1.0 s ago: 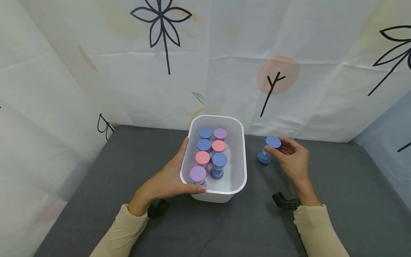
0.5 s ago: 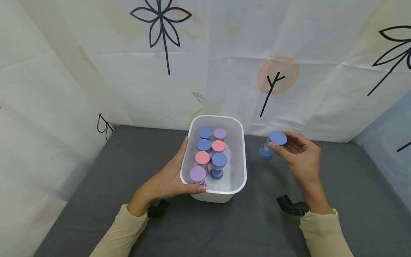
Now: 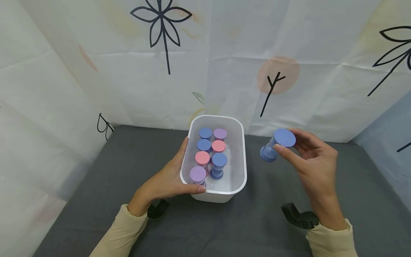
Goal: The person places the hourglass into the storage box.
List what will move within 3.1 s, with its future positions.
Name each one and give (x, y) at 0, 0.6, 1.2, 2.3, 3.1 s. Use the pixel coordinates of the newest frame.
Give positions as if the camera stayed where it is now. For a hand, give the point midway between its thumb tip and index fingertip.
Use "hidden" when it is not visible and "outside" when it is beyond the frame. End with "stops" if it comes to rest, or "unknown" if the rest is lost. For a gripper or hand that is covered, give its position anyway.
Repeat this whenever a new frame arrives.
blue hourglass: (276, 146) (276, 153) (250, 158) (218, 173) (216, 179)
right hand: (283, 140) (286, 147) (254, 151) (215, 171) (215, 180)

